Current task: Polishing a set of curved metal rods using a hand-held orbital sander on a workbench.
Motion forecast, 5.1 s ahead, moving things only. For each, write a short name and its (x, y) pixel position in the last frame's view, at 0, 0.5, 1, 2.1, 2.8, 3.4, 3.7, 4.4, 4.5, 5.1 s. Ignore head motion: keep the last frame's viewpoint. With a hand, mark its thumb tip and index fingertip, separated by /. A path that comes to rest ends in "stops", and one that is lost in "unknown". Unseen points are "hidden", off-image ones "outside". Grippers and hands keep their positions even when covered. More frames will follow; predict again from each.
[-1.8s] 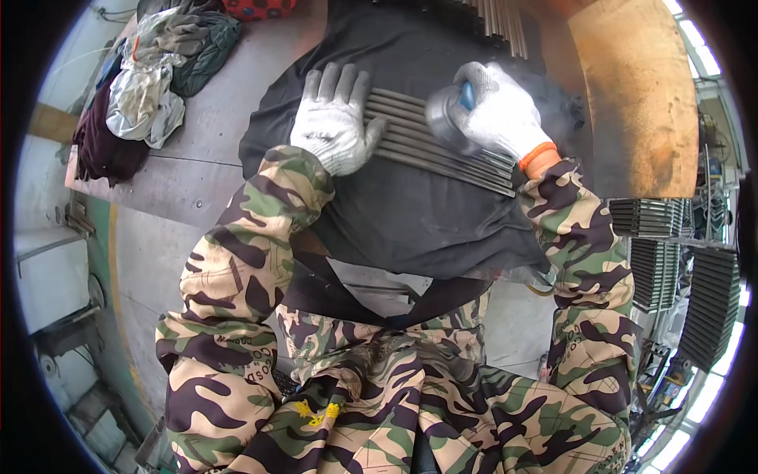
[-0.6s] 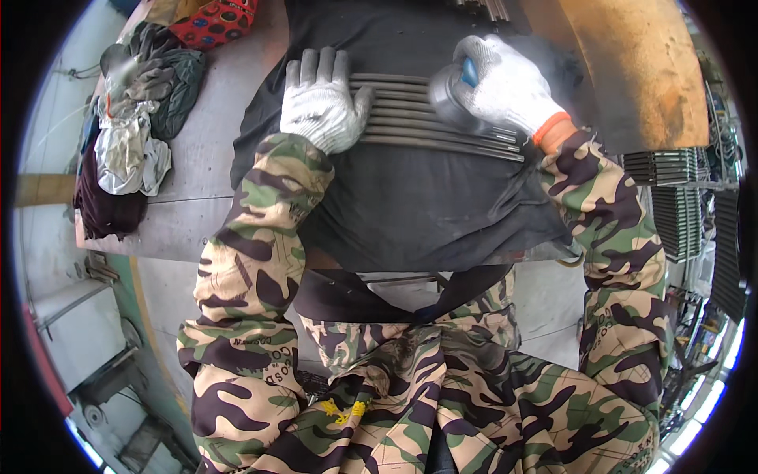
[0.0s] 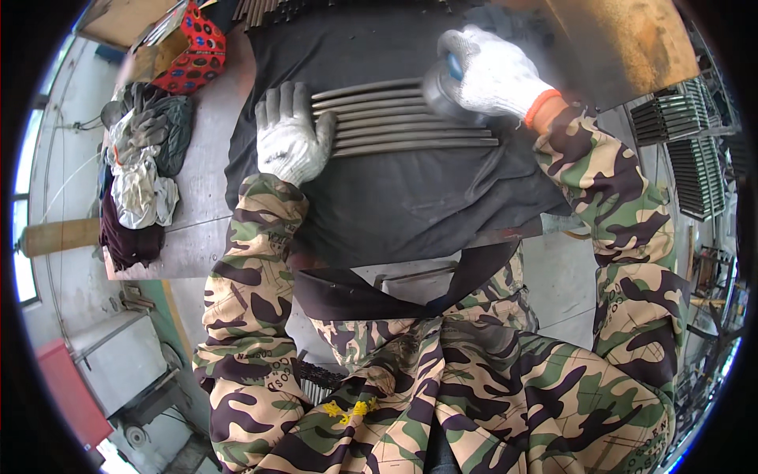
blue orbital sander: (450, 81) (456, 82) (459, 86) (407, 103) (405, 113) (405, 118) (413, 95) (396, 113) (395, 103) (389, 105)
bundle of metal rods: (384, 117) (385, 118) (382, 111) (372, 112) (382, 113) (380, 122) (395, 123) (374, 127) stops
left hand: (326, 114)/(302, 83) (325, 110)/(301, 81) (320, 103)/(297, 79) (329, 94)/(313, 78) (347, 95)/(319, 71) (344, 106)/(320, 80) (347, 105)/(318, 79) (338, 107)/(323, 83) stops
right hand: (446, 70)/(449, 51) (451, 68)/(454, 48) (454, 76)/(456, 54) (402, 96)/(402, 74) (398, 105)/(392, 82) (396, 108)/(392, 87) (401, 88)/(400, 64) (390, 99)/(390, 77) (388, 91)/(394, 72) (384, 94)/(391, 76)

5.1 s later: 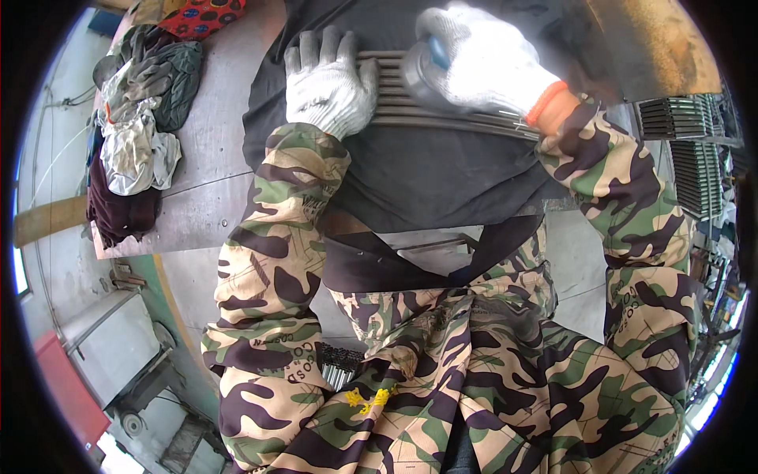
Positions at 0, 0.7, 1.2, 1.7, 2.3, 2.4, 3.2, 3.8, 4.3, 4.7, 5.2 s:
blue orbital sander: (431, 64) (425, 83) (436, 78) (432, 84) (495, 87) (498, 94) (511, 106) (485, 84) (458, 74) (438, 69) (423, 91)
bundle of metal rods: (404, 91) (396, 93) (403, 93) (397, 82) (418, 82) (420, 82) (418, 87) (409, 96) (412, 103) (407, 97) (401, 92)
left hand: (369, 64)/(354, 37) (369, 77)/(355, 47) (371, 76)/(355, 47) (369, 50)/(350, 30) (362, 53)/(339, 30) (361, 54)/(339, 32) (353, 59)/(331, 33) (346, 79)/(331, 49) (357, 85)/(341, 48) (363, 66)/(348, 39) (365, 57)/(342, 30)
right hand: (427, 52)/(434, 33) (425, 74)/(422, 51) (435, 66)/(430, 46) (441, 70)/(432, 50) (494, 76)/(489, 53) (497, 84)/(493, 60) (510, 97)/(505, 72) (488, 81)/(481, 54) (462, 63)/(452, 44) (434, 61)/(429, 41) (413, 80)/(412, 58)

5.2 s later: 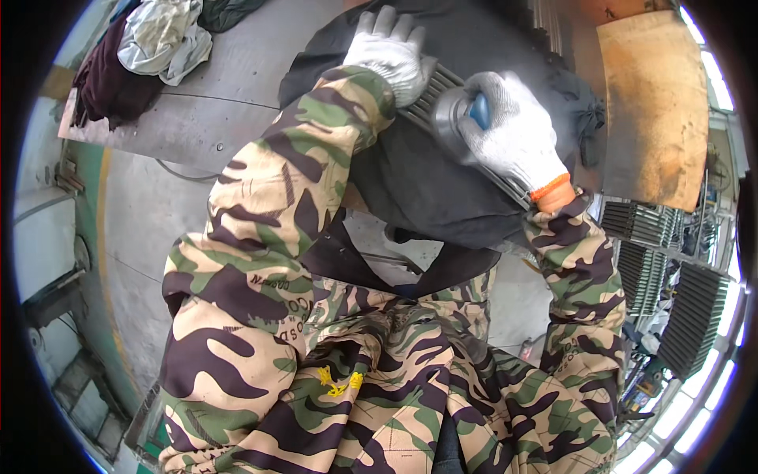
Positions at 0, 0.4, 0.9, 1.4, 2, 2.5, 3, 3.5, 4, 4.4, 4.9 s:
blue orbital sander: (468, 117) (470, 118) (464, 120) (463, 117) (466, 127) (475, 128) (468, 133) (466, 129) (467, 131) (458, 136) (510, 127)
bundle of metal rods: (436, 107) (446, 119) (444, 123) (449, 127) (445, 135) (444, 139) (443, 133) (448, 116) (443, 130) (436, 138) (442, 134)
left hand: (424, 62)/(419, 30) (423, 68)/(429, 35) (414, 76)/(419, 39) (428, 68)/(418, 30) (412, 96)/(417, 53) (411, 110)/(415, 62) (415, 95)/(426, 56) (442, 69)/(439, 32) (430, 81)/(432, 41) (414, 85)/(414, 45) (424, 83)/(435, 53)
right hand: (466, 105)/(474, 87) (472, 103)/(478, 84) (472, 102)/(479, 84) (471, 100)/(478, 81) (469, 107)/(478, 88) (478, 109)/(487, 88) (471, 114)/(478, 93) (466, 110)/(474, 88) (471, 114)/(476, 92) (456, 113)/(464, 90) (490, 100)/(501, 96)

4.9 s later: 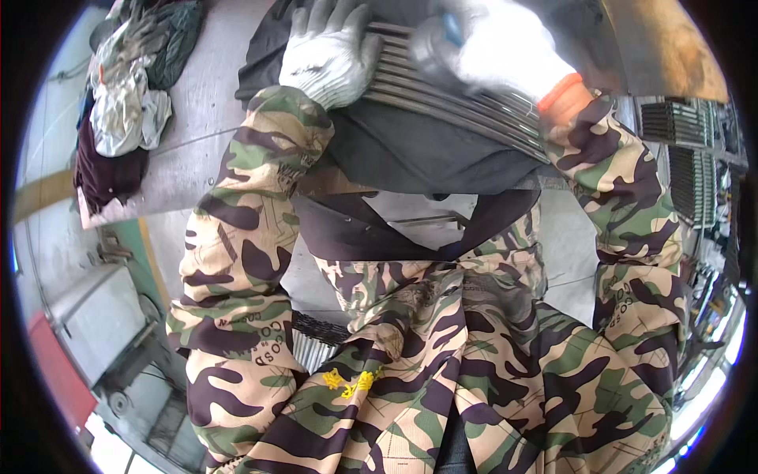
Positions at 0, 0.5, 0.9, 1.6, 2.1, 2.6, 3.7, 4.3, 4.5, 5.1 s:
blue orbital sander: (443, 43) (437, 29) (417, 28) (617, 48) (616, 67) (644, 86) stops
bundle of metal rods: (416, 79) (413, 86) (394, 94) (388, 84) (383, 65) (356, 51) (376, 63) (377, 69) (377, 70) (351, 62)
left hand: (371, 37)/(368, 2) (366, 47)/(357, 12) (355, 48)/(345, 9) (410, 135)/(440, 55) (409, 105)/(421, 28) (318, 87)/(321, 13) (333, 93)/(314, 36) (342, 91)/(322, 63) (346, 95)/(331, 69) (332, 83)/(320, 52)
right hand: (439, 23)/(454, 13) (430, 20)/(441, 12) (433, 12)/outside (601, 45)/(606, 34) (607, 64)/(605, 53) (438, 81)/(438, 34) (425, 95)/(430, 43) (431, 85)/(426, 62) (431, 83)/(422, 63) (455, 41)/(461, 15)

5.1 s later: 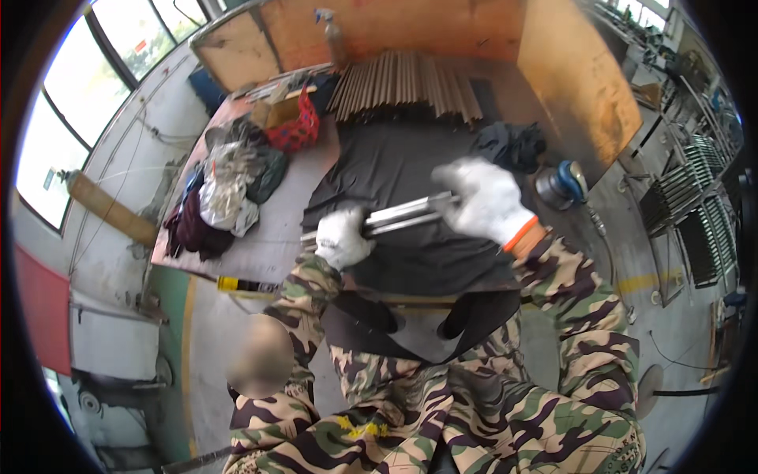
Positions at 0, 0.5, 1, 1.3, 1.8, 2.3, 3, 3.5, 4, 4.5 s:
bundle of metal rods: (385, 220) (335, 218) (432, 157) (434, 166) (390, 174) (411, 197) (418, 210) (430, 214) (427, 212) (416, 216)
left hand: (373, 237)/(367, 216) (341, 229)/(326, 202) (443, 186)/(430, 160) (464, 171)/(435, 147) (416, 184)/(396, 175) (341, 169)/(346, 165) (370, 214)/(353, 180) (376, 219)/(364, 189) (370, 218)/(357, 191) (372, 234)/(358, 196)
right hand: (433, 203)/(437, 189) (368, 176)/(364, 165) (420, 79)/(417, 75) (407, 110)/(412, 103) (404, 234)/(404, 208) (469, 213)/(461, 198) (474, 208)/(466, 201) (496, 228)/(491, 188) (500, 225)/(496, 210) (471, 215)/(473, 180)

